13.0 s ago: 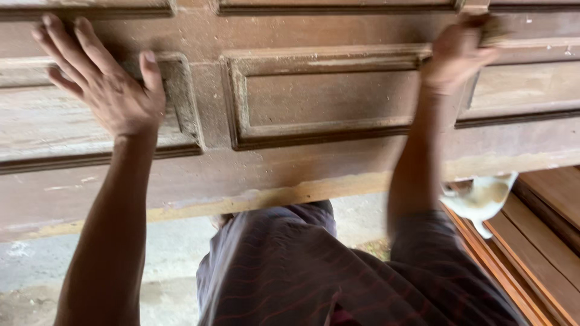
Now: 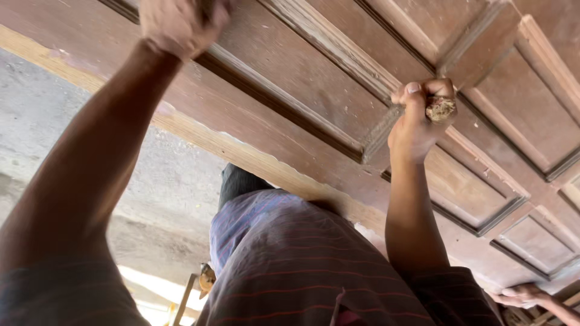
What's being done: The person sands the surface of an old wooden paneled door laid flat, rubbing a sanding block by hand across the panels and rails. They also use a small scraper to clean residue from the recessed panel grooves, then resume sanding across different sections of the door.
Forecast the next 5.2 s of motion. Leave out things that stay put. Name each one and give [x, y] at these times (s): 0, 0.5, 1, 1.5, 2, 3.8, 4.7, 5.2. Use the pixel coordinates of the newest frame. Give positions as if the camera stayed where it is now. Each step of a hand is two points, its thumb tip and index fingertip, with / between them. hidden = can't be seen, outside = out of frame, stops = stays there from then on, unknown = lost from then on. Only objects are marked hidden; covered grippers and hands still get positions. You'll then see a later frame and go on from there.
small wooden-handled scraper: [433, 107] [276, 25] outside outside outside outside [301, 44] [360, 83]
right hand: [406, 85]/[413, 95] [350, 106]/[381, 63] [413, 86]/[431, 64] [417, 87]/[438, 65] [417, 88]/[444, 65] unknown

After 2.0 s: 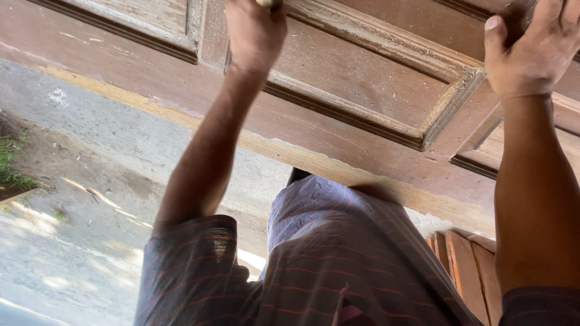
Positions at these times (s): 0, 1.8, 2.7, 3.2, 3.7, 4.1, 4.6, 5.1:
small wooden-handled scraper: [268, 4] [266, 3] [343, 29] [420, 53] [363, 37] [368, 41] [297, 21] [264, 5]
left hand: outside [308, 19]/[309, 22] [351, 34]/[354, 29] [384, 48]/[397, 27] [362, 38]/[360, 27] [368, 45]/[366, 36] [333, 20]/[327, 31] [282, 6]/[285, 14]

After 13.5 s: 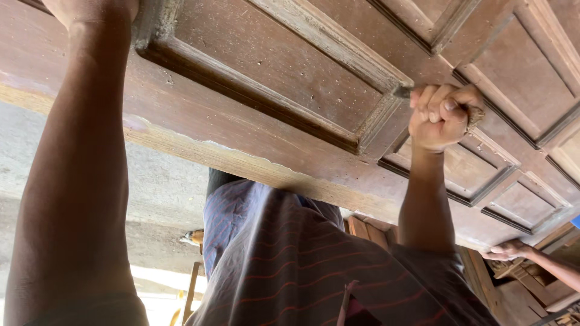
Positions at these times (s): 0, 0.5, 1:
small wooden-handled scraper: [446, 106] [422, 84] [439, 99]
right hand: [436, 83]/[435, 93] [403, 74]/[410, 81] [433, 93]/[436, 100]

